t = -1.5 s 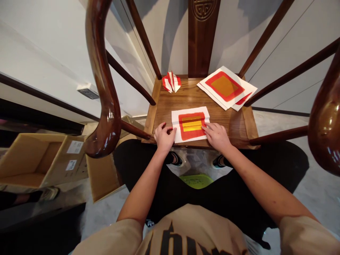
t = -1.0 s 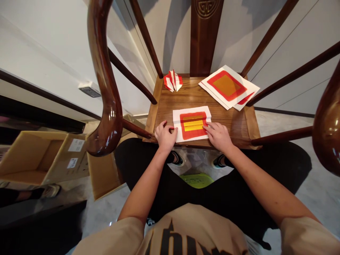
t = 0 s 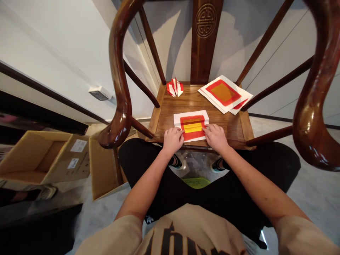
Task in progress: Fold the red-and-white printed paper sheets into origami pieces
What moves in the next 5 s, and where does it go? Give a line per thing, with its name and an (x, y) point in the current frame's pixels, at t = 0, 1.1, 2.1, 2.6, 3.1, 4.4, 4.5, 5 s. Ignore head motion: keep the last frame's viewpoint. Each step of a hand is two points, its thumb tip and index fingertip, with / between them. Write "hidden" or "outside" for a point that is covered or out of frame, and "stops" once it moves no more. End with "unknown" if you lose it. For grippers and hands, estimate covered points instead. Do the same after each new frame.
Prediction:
red-and-gold printed white paper sheet with center pleat: (192, 126) (192, 132) (194, 126) (198, 128) (191, 127) (194, 127) stops
left hand: (182, 135)/(185, 131) (178, 140)/(180, 139) (188, 135)/(186, 131) (183, 130)/(178, 119) (193, 140)/(195, 136) (193, 130)/(194, 124) stops
right hand: (205, 134)/(202, 129) (222, 125)/(218, 125) (207, 126)/(210, 119) (214, 125)/(220, 118) (205, 132)/(205, 128) (199, 125)/(200, 118) (199, 125)/(200, 118) (198, 126)/(197, 120)

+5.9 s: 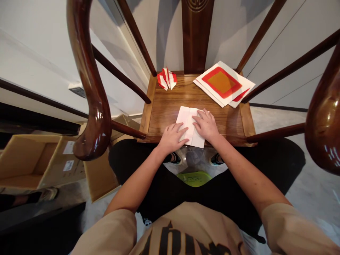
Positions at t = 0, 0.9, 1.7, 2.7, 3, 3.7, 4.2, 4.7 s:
left hand: (188, 140)/(188, 128) (189, 133)/(191, 130) (183, 122)/(181, 116) (183, 120)/(184, 120) (177, 119)/(178, 114) (187, 127)/(189, 120) (185, 128)/(187, 122) (183, 122)/(185, 117)
right hand: (194, 123)/(193, 118) (194, 124)/(192, 122) (196, 120)/(196, 117) (207, 112)/(203, 110) (201, 117)/(206, 109) (198, 124)/(198, 117) (189, 127)/(188, 120) (192, 124)/(186, 117)

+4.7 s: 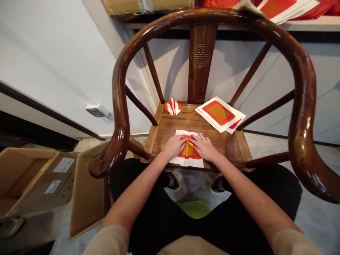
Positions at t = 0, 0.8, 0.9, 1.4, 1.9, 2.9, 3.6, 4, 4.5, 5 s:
red-and-gold printed white paper sheet with center pleat: (189, 148) (189, 149) (188, 150) (188, 152) (189, 162) (192, 157) (192, 161) stops
left hand: (186, 144)/(188, 140) (186, 152)/(185, 151) (184, 157)/(185, 154) (183, 173)/(187, 162) (187, 167)/(186, 170) (190, 145)/(189, 144) (191, 156)/(189, 146) (191, 156)/(189, 147) stops
right hand: (194, 146)/(189, 140) (187, 170)/(187, 162) (186, 176)/(186, 163) (191, 170)/(188, 165) (192, 165)/(192, 166) (193, 145)/(193, 144) (195, 152)/(192, 145) (194, 156)/(191, 149) stops

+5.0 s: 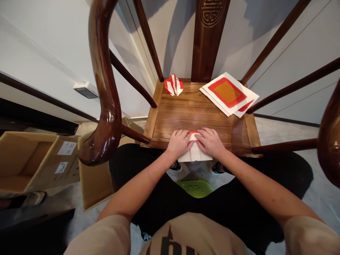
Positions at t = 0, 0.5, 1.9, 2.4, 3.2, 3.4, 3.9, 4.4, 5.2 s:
left hand: (194, 141)/(192, 134) (194, 142)/(193, 135) (193, 138)/(193, 133) (199, 146)/(200, 140) (198, 144)/(199, 144) (197, 143)/(199, 144) (196, 142)/(196, 146) (193, 129)/(192, 129) (191, 133)/(191, 132)
right hand: (198, 141)/(195, 136) (197, 142)/(195, 137) (200, 135)/(197, 129) (200, 142)/(200, 144) (200, 142)/(198, 143) (200, 142)/(199, 143) (200, 140)/(198, 143) (194, 135)/(193, 126) (194, 136)/(193, 130)

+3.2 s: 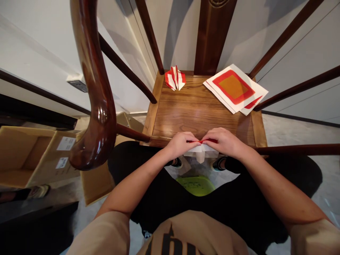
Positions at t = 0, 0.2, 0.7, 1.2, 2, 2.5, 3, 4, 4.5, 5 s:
red-and-gold printed white paper sheet with center pleat: (201, 151) (201, 151) (202, 153) (195, 143) (195, 143) (196, 143) (196, 142) (199, 141) (197, 138) (197, 137)
left hand: (201, 143)/(202, 144) (200, 142)/(202, 144) (199, 141)/(198, 146) (195, 127)/(194, 127) (193, 132)/(193, 130) (191, 136)/(192, 129) (191, 137)/(191, 131) (189, 140)/(191, 135) (200, 160)/(202, 148) (195, 154)/(199, 147)
right hand: (203, 142)/(201, 143) (203, 141)/(202, 143) (203, 139)/(200, 142) (197, 134)/(195, 124) (196, 135)/(195, 128) (197, 135)/(196, 125) (197, 133)/(198, 125) (206, 129)/(203, 125) (208, 135)/(202, 131) (206, 153)/(199, 147)

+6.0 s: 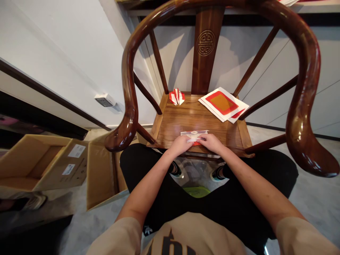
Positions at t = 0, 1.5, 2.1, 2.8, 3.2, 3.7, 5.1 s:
left hand: (193, 142)/(194, 142) (194, 145)/(192, 142) (194, 145)/(193, 138) (194, 159)/(195, 147) (194, 160)/(195, 148) (193, 161)/(195, 149) (185, 137)/(187, 133)
right hand: (198, 140)/(197, 141) (200, 144)/(199, 138) (195, 155)/(196, 146) (196, 156)/(195, 147) (197, 156)/(196, 146) (198, 155)/(199, 145) (201, 143)/(202, 141)

